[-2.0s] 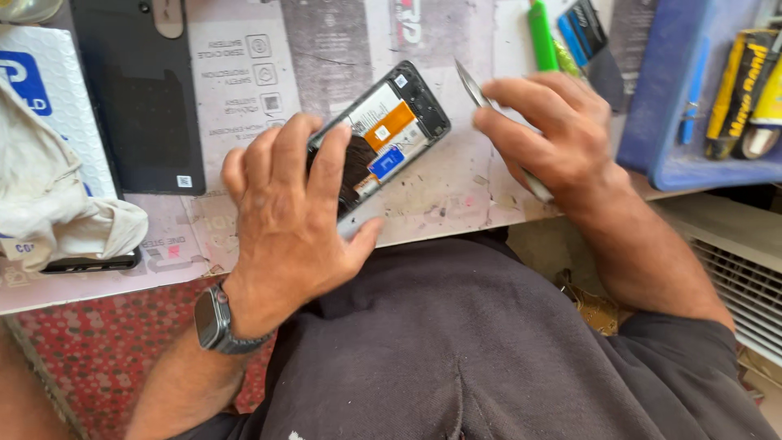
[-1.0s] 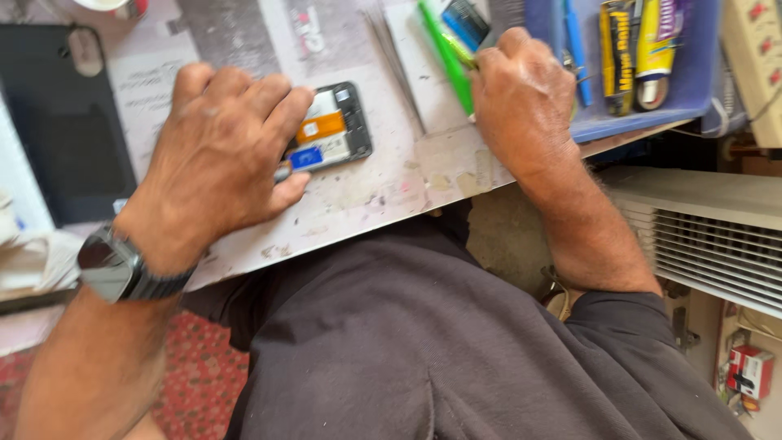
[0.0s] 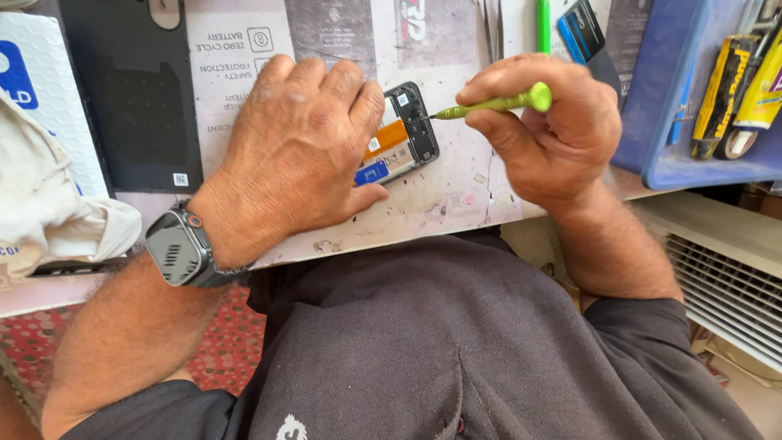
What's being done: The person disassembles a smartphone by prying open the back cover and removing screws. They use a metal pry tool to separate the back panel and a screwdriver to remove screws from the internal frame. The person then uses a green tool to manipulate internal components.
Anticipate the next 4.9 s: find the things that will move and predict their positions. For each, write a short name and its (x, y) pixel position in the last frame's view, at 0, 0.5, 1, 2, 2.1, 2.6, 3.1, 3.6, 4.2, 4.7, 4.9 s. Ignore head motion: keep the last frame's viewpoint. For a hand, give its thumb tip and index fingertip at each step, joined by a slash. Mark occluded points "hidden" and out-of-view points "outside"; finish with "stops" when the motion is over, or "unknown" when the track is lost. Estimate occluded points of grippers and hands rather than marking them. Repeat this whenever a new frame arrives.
lime-green precision screwdriver: (494, 105) (457, 81) (448, 86) (407, 97) (332, 35) outside (470, 71) (466, 84) (464, 80) (441, 94) (441, 89)
left hand: (380, 192)/(366, 98) (381, 197)/(365, 101) (380, 198)/(365, 103) (384, 192)/(366, 107) (384, 190)/(366, 105) (381, 195)/(359, 103) (393, 136)/(367, 100) (397, 118)/(375, 99) stops
right hand: (468, 122)/(498, 88) (453, 101)/(512, 44) (436, 97)/(456, 54) (416, 91)/(418, 70) (410, 85)/(408, 71) outside (447, 71)/(475, 37) (463, 94)/(521, 48) (460, 91)/(513, 50) (434, 108)/(470, 77) (436, 91)/(462, 66)

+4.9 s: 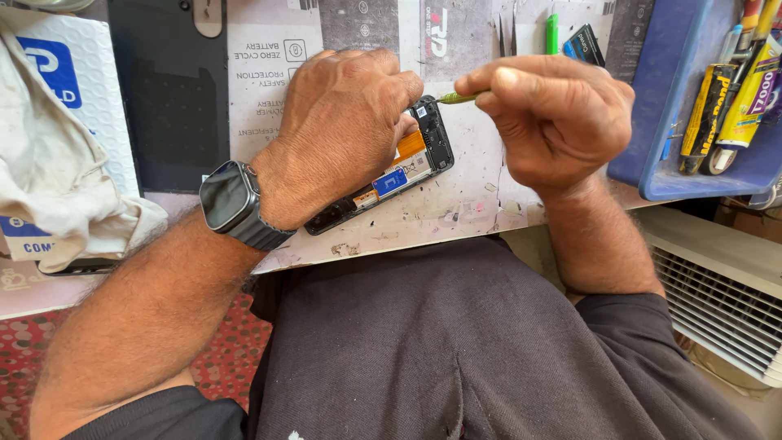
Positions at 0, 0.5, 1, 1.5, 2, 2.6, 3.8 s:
right hand: (466, 100)/(495, 78) (470, 115)/(487, 78) (468, 109)/(480, 84) (465, 110)/(477, 84) (475, 106)/(481, 82) (467, 112)/(485, 82) (470, 115)/(480, 88)

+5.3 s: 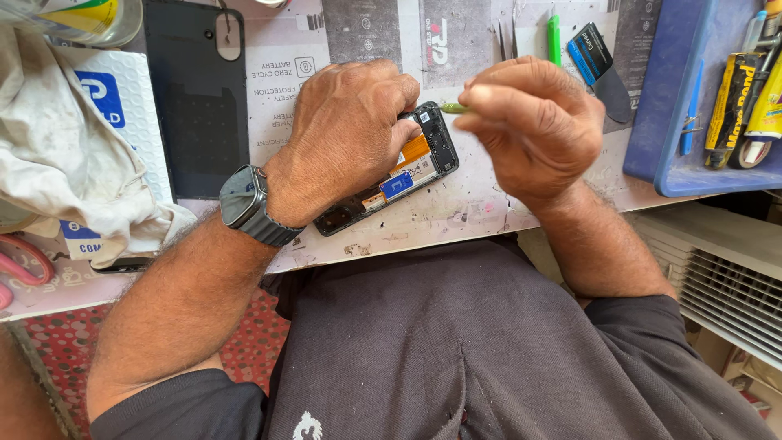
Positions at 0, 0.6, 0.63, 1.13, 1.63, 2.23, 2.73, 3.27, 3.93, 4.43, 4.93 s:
lime-green precision screwdriver: (468, 109) (469, 96) (478, 91) (486, 92) (475, 104) (448, 117) (451, 111) (447, 112) (447, 107) (441, 115) (440, 113)
left hand: (417, 124)/(399, 117) (418, 126)/(401, 114) (418, 126)/(401, 114) (422, 118)/(409, 113) (398, 117)/(379, 115) (397, 115)/(378, 114) (372, 74)/(358, 72) (367, 58)/(344, 25) (417, 129)/(414, 109) stops
right hand: (458, 119)/(469, 89) (478, 105)/(486, 77) (485, 100)/(492, 72) (503, 103)/(532, 57) (464, 108)/(489, 73) (442, 134)/(452, 106) (441, 118)/(451, 97) (458, 113)/(447, 92) (447, 123)/(453, 94) stops

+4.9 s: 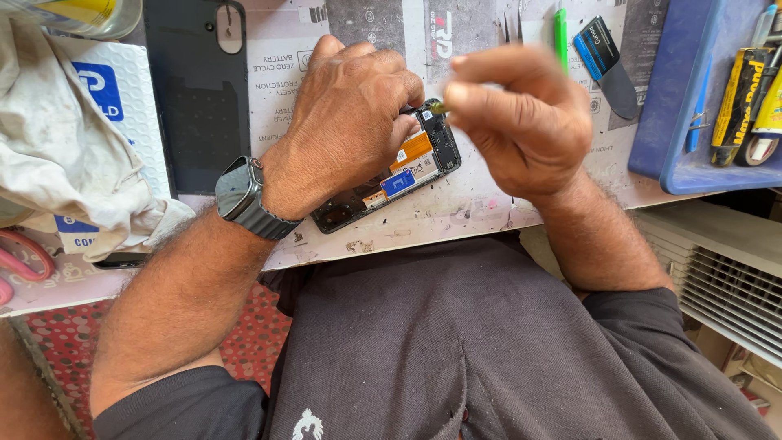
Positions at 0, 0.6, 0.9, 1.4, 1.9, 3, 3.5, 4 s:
lime-green precision screwdriver: (442, 108) (447, 108) (449, 109) (447, 107) (448, 106) (514, 110) (502, 125) (491, 130)
left hand: (419, 124)/(415, 108) (416, 121)/(414, 107) (415, 121)/(414, 107) (415, 121)/(414, 107) (416, 122)/(413, 107) (364, 52)/(370, 60) (310, 38)/(303, 31) (433, 157)/(434, 105)
right hand: (449, 122)/(453, 93) (449, 119)/(459, 87) (451, 118)/(456, 91) (450, 120)/(458, 90) (445, 125)/(455, 96) (522, 120)/(549, 76) (502, 127)/(527, 99) (482, 136)/(505, 110)

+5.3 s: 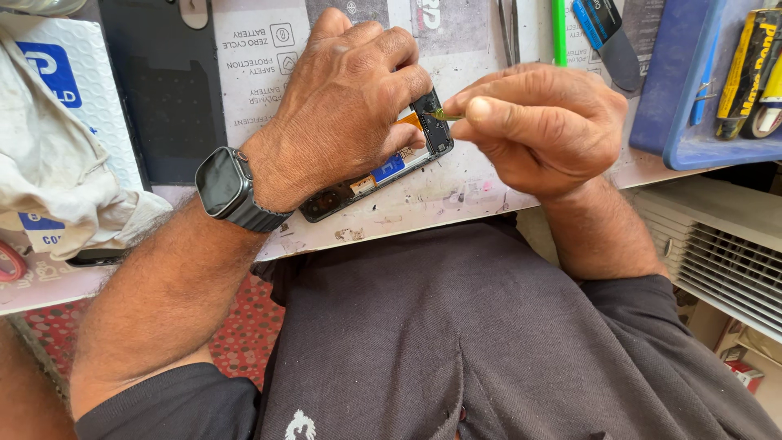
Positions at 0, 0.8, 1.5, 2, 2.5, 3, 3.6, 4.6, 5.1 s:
left hand: (425, 141)/(423, 89) (422, 142)/(420, 90) (421, 143)/(420, 90) (422, 144)/(422, 92) (422, 144)/(422, 94) (419, 120)/(432, 91) (431, 96)/(452, 57) (399, 81)/(426, 73) (408, 94)/(415, 80)
right hand: (448, 130)/(469, 103) (450, 131)/(459, 101) (449, 132)/(453, 113) (450, 136)/(457, 112) (450, 137)/(454, 118) (452, 126)/(454, 110) (451, 133)/(461, 100) (458, 130)/(466, 105) (454, 136)/(470, 107)

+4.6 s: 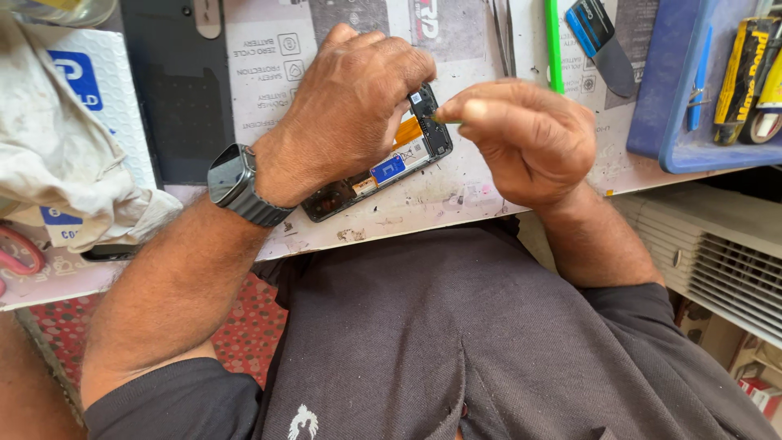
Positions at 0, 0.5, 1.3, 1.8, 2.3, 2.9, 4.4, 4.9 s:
opened smartphone with exposed battery: (370, 152) (371, 152) (370, 151) (364, 150) (364, 150) (371, 150) (377, 133) (374, 139)
lime-green precision screwdriver: (447, 117) (452, 120) (478, 107) (524, 82) (504, 101) (495, 101) (462, 102) (467, 85)
left hand: (401, 84)/(426, 76) (409, 97)/(416, 83) (415, 105)/(442, 88) (319, 11)/outside unknown
right hand: (456, 128)/(462, 103) (451, 135)/(466, 105) (480, 113)/(496, 85) (545, 89)/(591, 43) (506, 109)/(540, 73) (485, 111)/(522, 76) (454, 102)/(463, 75) (467, 87)/(478, 58)

